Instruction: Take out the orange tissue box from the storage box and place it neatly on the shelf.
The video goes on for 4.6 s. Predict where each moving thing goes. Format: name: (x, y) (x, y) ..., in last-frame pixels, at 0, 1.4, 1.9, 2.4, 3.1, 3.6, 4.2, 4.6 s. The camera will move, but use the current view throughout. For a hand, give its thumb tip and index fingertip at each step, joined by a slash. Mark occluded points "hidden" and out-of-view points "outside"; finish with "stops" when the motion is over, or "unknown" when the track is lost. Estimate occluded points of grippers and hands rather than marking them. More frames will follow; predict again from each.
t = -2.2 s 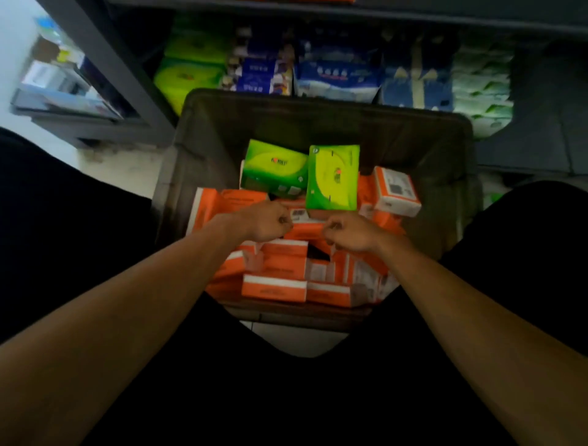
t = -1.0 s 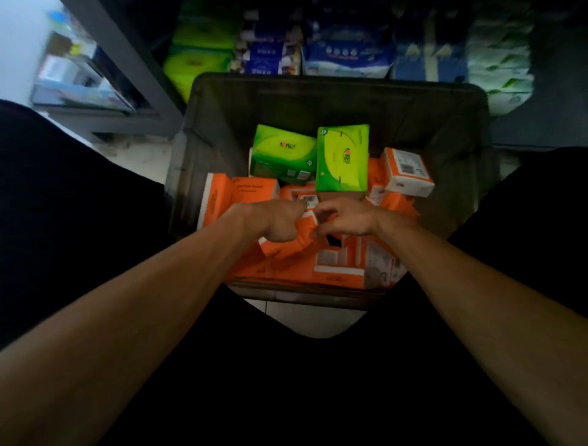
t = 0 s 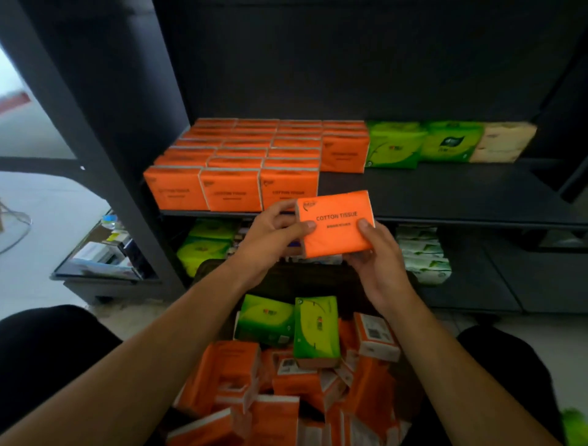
orange cotton tissue pack: (336, 223) (347, 162) (348, 155) stops
left hand: (314, 225)/(305, 203) (328, 149)/(333, 140) (333, 151)/(336, 152) (347, 169)/(355, 169) (319, 325)/(326, 324) (277, 399)/(281, 402) outside/(305, 437) outside/(305, 412)
right hand: (359, 221)/(356, 218) (370, 161)/(367, 159) (366, 160)/(348, 165) (383, 163)/(361, 175) (328, 334)/(323, 342) (314, 397)/(318, 405) outside/(319, 438) (295, 418)/(301, 408)

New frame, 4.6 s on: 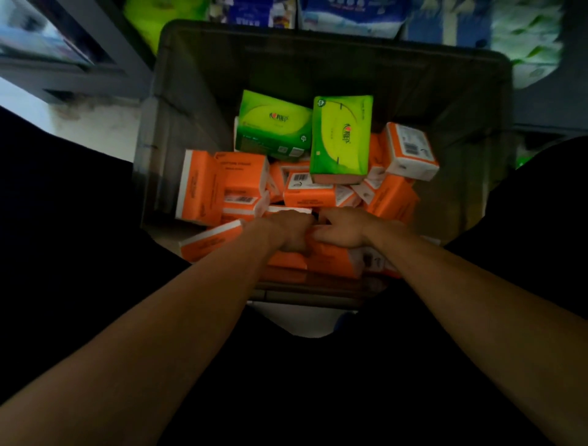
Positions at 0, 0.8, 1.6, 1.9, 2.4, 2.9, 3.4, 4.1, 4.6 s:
orange cotton tissue pack: (333, 257) (333, 119) outside outside outside outside outside stops
orange cotton tissue pack: outside outside outside outside outside (295, 19) (309, 216) stops
left hand: (314, 253)/(318, 224) (324, 93)/(309, 94) outside outside outside outside outside (331, 3)/(349, 8) (294, 199)/(296, 196)
right hand: (309, 231)/(314, 222) (337, 108)/(352, 104) outside outside outside outside outside (351, 8)/(343, 26) (320, 187)/(322, 195)

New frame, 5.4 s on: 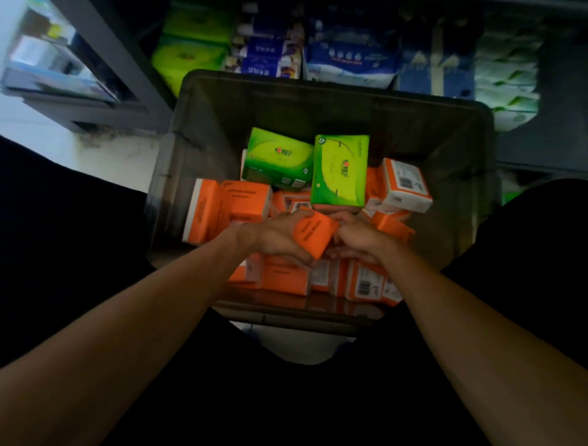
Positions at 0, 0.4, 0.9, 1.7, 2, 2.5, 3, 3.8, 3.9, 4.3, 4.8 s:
orange cotton tissue pack: (315, 234) (309, 212) (332, 66) outside outside outside stops
orange cotton tissue pack: (286, 276) (286, 276) (286, 276) (286, 276) (286, 276) (286, 276) (286, 276) (287, 266) (287, 264) (316, 229) (356, 95)
left hand: (314, 264)/(314, 209) (300, 255)/(313, 190) (281, 120)/outside (303, 48)/(318, 52) (302, 56)/(318, 59) (295, 113)/(307, 119) (287, 215)/(294, 220) (291, 258)/(296, 240) (296, 256)/(295, 243) (324, 211)/(318, 209) (324, 84)/(329, 67)
right hand: (335, 235)/(322, 223) (321, 198)/(319, 207) (363, 74)/(366, 69) outside outside (354, 71)/(346, 84) (323, 229)/(323, 235) (297, 262)/(302, 263) (292, 255)/(300, 260) (332, 204)/(332, 208) (403, 60)/(396, 64)

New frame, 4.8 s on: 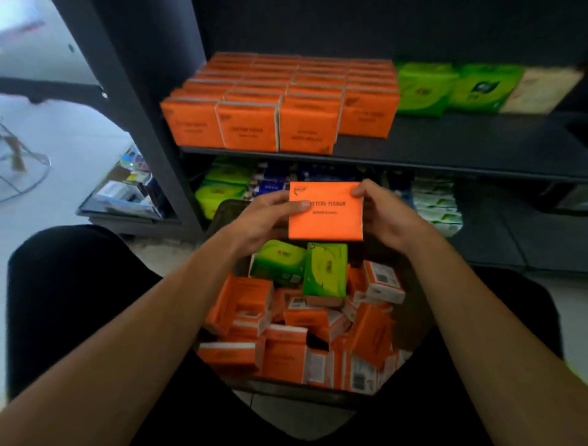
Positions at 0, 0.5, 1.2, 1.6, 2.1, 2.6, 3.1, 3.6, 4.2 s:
orange cotton tissue pack: (325, 211) (364, 157) (374, 118) (364, 127) (364, 125) (367, 120) stops
left hand: (307, 206)/(310, 198) (353, 145)/(350, 138) (359, 105)/(362, 79) (348, 111)/(352, 94) (357, 108)/(352, 94) (373, 118)/(373, 121) (322, 255)/(326, 260) (290, 325)/(292, 331) (293, 337)/(291, 317)
right hand: (350, 194)/(346, 196) (388, 149)/(391, 142) (394, 116)/(402, 104) (376, 126)/(391, 119) (394, 134)/(392, 134) (388, 143)/(378, 150) (344, 262)/(339, 270) (312, 337)/(320, 341) (298, 341)/(300, 322)

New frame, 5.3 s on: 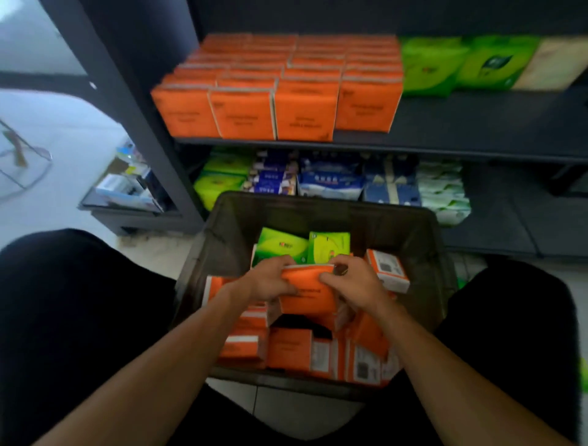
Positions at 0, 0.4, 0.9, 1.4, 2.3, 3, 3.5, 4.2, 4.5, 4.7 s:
orange cotton tissue pack: (308, 290) (322, 218) (362, 143) (384, 111) (372, 113) (368, 117) stops
left hand: (298, 295)/(297, 273) (309, 211)/(300, 190) (345, 147)/(337, 110) (361, 99)/(369, 76) (359, 105)/(363, 76) (320, 227)/(326, 226) (296, 282)/(300, 282) (283, 315)/(289, 301) (281, 296)/(285, 284) (283, 300)/(285, 285)
right hand: (318, 276)/(325, 274) (333, 222)/(341, 201) (376, 148)/(391, 135) (392, 123)/(409, 108) (385, 145)/(381, 153) (332, 232)/(331, 241) (326, 284)/(327, 291) (298, 325)/(295, 319) (294, 331)/(294, 329) (294, 318)/(293, 320)

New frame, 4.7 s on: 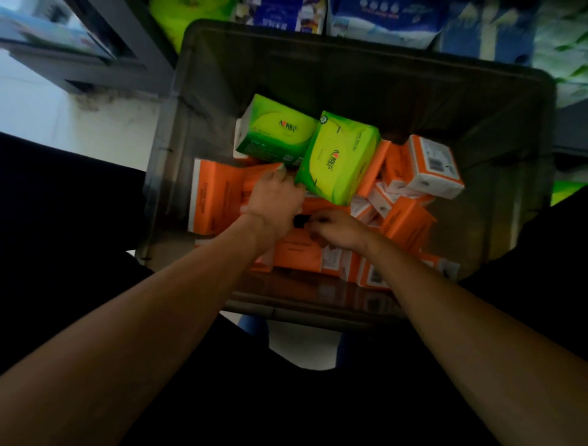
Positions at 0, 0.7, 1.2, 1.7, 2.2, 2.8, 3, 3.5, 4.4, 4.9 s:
orange cotton tissue pack: (260, 181) (294, 189) (278, 25) outside hidden hidden hidden outside outside outside
left hand: (294, 205)/(297, 186) (261, 173)/(272, 157) (249, 36)/outside outside unknown
right hand: (307, 225)/(305, 227) (314, 186)/(313, 191) (301, 85)/(296, 74) outside unknown

